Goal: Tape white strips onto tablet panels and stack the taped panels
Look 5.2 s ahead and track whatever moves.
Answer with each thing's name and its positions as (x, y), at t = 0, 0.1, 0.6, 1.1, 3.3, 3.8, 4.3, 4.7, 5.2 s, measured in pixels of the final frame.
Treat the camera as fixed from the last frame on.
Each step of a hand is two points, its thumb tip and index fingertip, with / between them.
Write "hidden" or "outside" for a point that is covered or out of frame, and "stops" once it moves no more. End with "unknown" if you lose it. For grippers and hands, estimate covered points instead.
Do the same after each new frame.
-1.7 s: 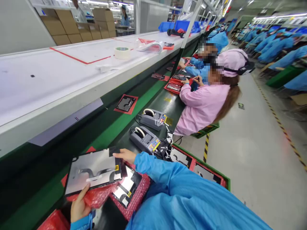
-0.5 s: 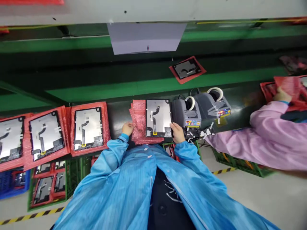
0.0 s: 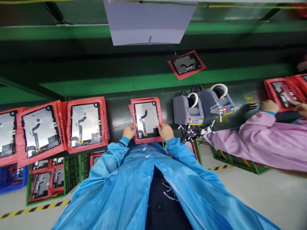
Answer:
tablet panel on red bubble wrap: (187, 64) (187, 64) (187, 64) (187, 64) (161, 65) (151, 72) (152, 119) (148, 119) (151, 125)
white tape strip: hidden hidden hidden (192, 130) hidden (144, 111) hidden hidden hidden
right hand: (158, 125)/(158, 127) (161, 126)/(160, 127) (180, 135)/(179, 135) (192, 125)/(190, 128) (167, 69)/(178, 64) (159, 73)/(160, 72) (153, 133)/(152, 130) (175, 136)/(173, 139) (176, 124)/(177, 125)

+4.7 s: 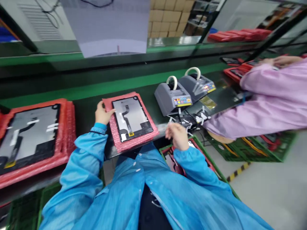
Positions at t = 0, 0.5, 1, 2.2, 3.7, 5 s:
white tape strip: hidden (162, 106) (129, 110) hidden hidden hidden
white tape strip: hidden hidden hidden (184, 110) (155, 98) (150, 105)
left hand: (116, 110)/(105, 102) (125, 116)/(128, 114) (129, 122)/(131, 114) (139, 116)/(140, 109) (145, 111)/(142, 114) (143, 115)/(140, 117)
right hand: (166, 122)/(167, 130) (163, 106)/(164, 109) (130, 107)/(130, 110) (183, 108)/(183, 113) (149, 109)/(157, 102) (145, 114)/(151, 107)

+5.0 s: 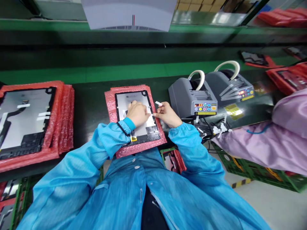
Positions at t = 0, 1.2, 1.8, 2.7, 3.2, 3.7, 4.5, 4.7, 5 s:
tablet panel on red bubble wrap: (137, 118) (137, 118) (137, 118) (132, 119) (2, 118) (15, 123) stops
white tape strip: (159, 103) (150, 111) (37, 114) stops
white tape strip: (150, 114) (35, 119) stops
white tape strip: hidden hidden hidden hidden hidden hidden (207, 120) (219, 121) (217, 118)
left hand: (149, 114)/(145, 117) (147, 109)/(144, 114) (129, 106)/(125, 105) (111, 115)/(106, 110) outside outside (135, 111)/(137, 112) (138, 110)/(145, 110) (136, 110)/(137, 109)
right hand: (151, 115)/(160, 107) (152, 110)/(154, 111) (154, 107)/(157, 113) (142, 114)/(145, 108) (37, 110)/(34, 96) (48, 123)/(45, 119) (209, 120)/(205, 124) (208, 120)/(213, 123) (201, 117)/(210, 121)

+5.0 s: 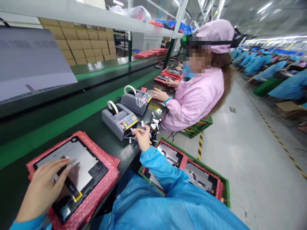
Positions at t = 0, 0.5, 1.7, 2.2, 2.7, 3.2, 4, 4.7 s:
white tape strip: (142, 123) (141, 123) (96, 136) (89, 139) (90, 140) (91, 141) (88, 151) (90, 152)
white tape strip: (132, 130) (131, 130) (98, 154) (94, 153) (96, 152) (96, 153) outside outside
left hand: (69, 168)/(74, 165) (72, 166)/(75, 163) (78, 157)/(82, 160) (84, 157)/(83, 163) (88, 156)/(88, 161) (88, 155)/(89, 160) (85, 150)/(84, 154) (86, 152)/(87, 157)
right hand: (134, 129)/(142, 127) (132, 130)/(141, 127) (92, 156)/(100, 140) (88, 155)/(98, 139) (90, 155)/(97, 140) (95, 152)/(97, 141) (83, 151)/(92, 151) (92, 149)/(94, 150)

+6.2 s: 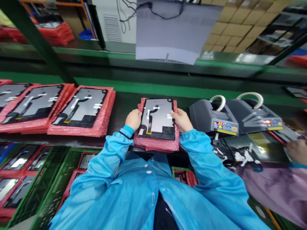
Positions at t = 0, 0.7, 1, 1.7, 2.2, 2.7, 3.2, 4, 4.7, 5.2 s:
tablet panel on red bubble wrap: (158, 118) (87, 105) stops
white tape strip: hidden hidden (219, 136) (164, 106) (155, 107) (155, 107) (155, 107) (158, 107) stops
white tape strip: hidden hidden hidden hidden hidden hidden hidden (219, 134) (237, 139) (194, 114)
white tape strip: hidden hidden hidden hidden hidden hidden hidden hidden (220, 135) (181, 122)
left hand: (140, 113)/(140, 116) (67, 102)/(62, 100) (144, 118)/(144, 114) (152, 115)/(155, 112) (153, 117)/(156, 113) (154, 117)/(156, 113) (153, 117)/(156, 113) (157, 113)/(155, 110) (172, 116)/(172, 114) (181, 121)/(175, 122)
right hand: (168, 111)/(169, 112) (115, 119)/(116, 114) (211, 138)/(207, 142) (166, 108)/(166, 111) (159, 108)/(157, 110) (159, 107)/(157, 109) (152, 108)/(157, 108) (223, 133)/(218, 139) (223, 135)/(232, 143) (184, 122)/(193, 118)

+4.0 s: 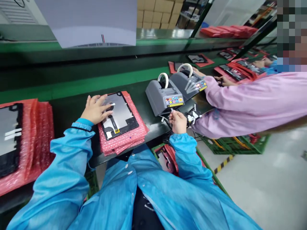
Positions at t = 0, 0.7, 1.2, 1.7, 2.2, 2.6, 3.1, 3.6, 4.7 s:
white tape strip: (172, 110) (184, 108) (146, 100) (138, 98) (133, 99) (132, 100) (128, 104) (128, 105) (127, 108)
white tape strip: hidden (173, 110) (138, 113) (132, 110) (129, 110) stops
left hand: (113, 112)/(112, 108) (129, 110)/(129, 106) (138, 111)/(134, 115) (129, 109)/(127, 113) (126, 110)/(125, 113) (127, 111)/(125, 114) (126, 103)/(124, 105) (124, 105)/(124, 108) (121, 109)/(118, 106)
right hand: (174, 108)/(173, 114) (174, 109)/(182, 112) (140, 112)/(147, 104) (132, 108)/(139, 101) (131, 109)/(133, 101) (130, 111)/(132, 102) (127, 102)/(131, 106) (128, 105)/(131, 106) (125, 105)/(134, 106)

